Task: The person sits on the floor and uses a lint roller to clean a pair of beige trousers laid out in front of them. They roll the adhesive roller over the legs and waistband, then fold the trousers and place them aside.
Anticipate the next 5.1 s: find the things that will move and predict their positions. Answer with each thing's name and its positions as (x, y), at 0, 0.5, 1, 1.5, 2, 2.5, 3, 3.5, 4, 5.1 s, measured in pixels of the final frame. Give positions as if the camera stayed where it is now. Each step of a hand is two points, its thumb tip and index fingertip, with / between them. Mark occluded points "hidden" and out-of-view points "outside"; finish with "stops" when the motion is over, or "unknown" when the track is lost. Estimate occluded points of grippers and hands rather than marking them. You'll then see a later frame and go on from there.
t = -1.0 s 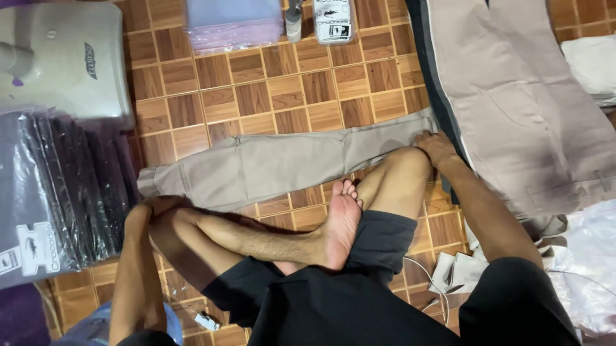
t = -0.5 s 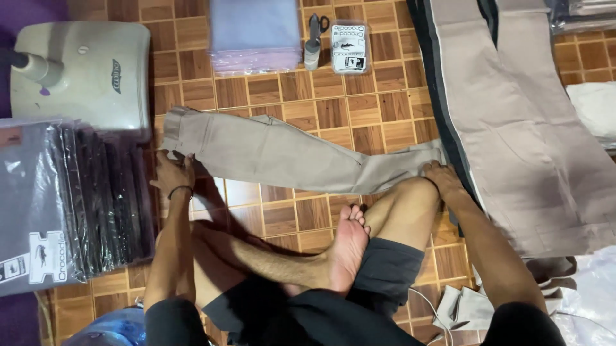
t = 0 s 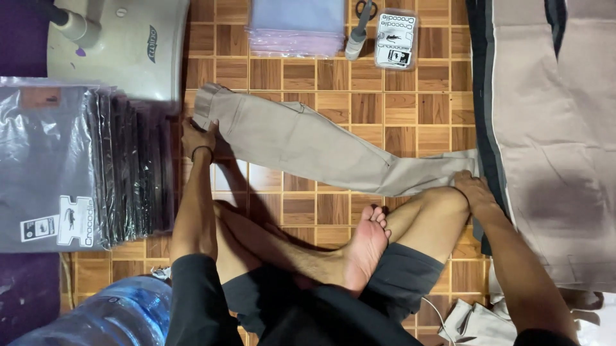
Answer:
beige trousers folded lengthwise: (327, 154) (325, 154) (328, 156) (326, 158) (326, 161) (320, 153) (317, 146) stops
left hand: (218, 122)/(190, 119) (177, 151)/(179, 156) (185, 172)/(182, 160) (186, 175)/(184, 173) (270, 139)/(271, 123) (261, 114)/(250, 115) (262, 134)/(251, 116) (272, 148)/(249, 115) (270, 149)/(247, 116) (266, 113)/(258, 91)
right hand: (464, 189)/(460, 182) (468, 179)/(466, 181) (465, 179)/(471, 174) (465, 183)/(464, 181) (468, 180)/(469, 183) (464, 177)/(468, 174) (453, 140)/(466, 130) (461, 136)/(460, 126) (471, 131)/(474, 125) (468, 121)/(480, 113)

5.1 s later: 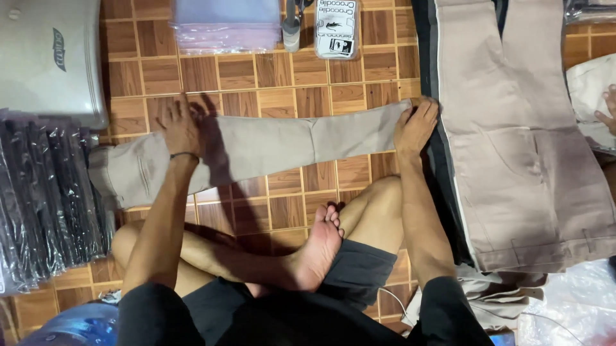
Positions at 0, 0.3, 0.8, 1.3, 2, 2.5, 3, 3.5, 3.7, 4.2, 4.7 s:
beige trousers folded lengthwise: (262, 145) (255, 138) (255, 138) (255, 138) (255, 138) (255, 138) (252, 131) (255, 130) (259, 132) (261, 132) (263, 136)
left hand: (197, 115)/(182, 91) (241, 162)/(225, 131) (239, 192)/(236, 169) (208, 260)/(211, 227) (153, 203)/(151, 182) (191, 119)/(196, 98) (190, 109)/(189, 101) (189, 103)/(178, 91) (166, 119)/(154, 103) (148, 139)/(129, 122) (123, 155)/(102, 142)
right hand: (411, 107)/(421, 98) (398, 130)/(414, 113) (394, 161)/(392, 160) (415, 192)/(414, 194) (387, 172)/(405, 147) (397, 129)/(411, 128) (408, 129)/(414, 124) (415, 130)/(423, 121) (407, 118)/(414, 110) (398, 111)/(418, 103) (415, 134)/(418, 127)

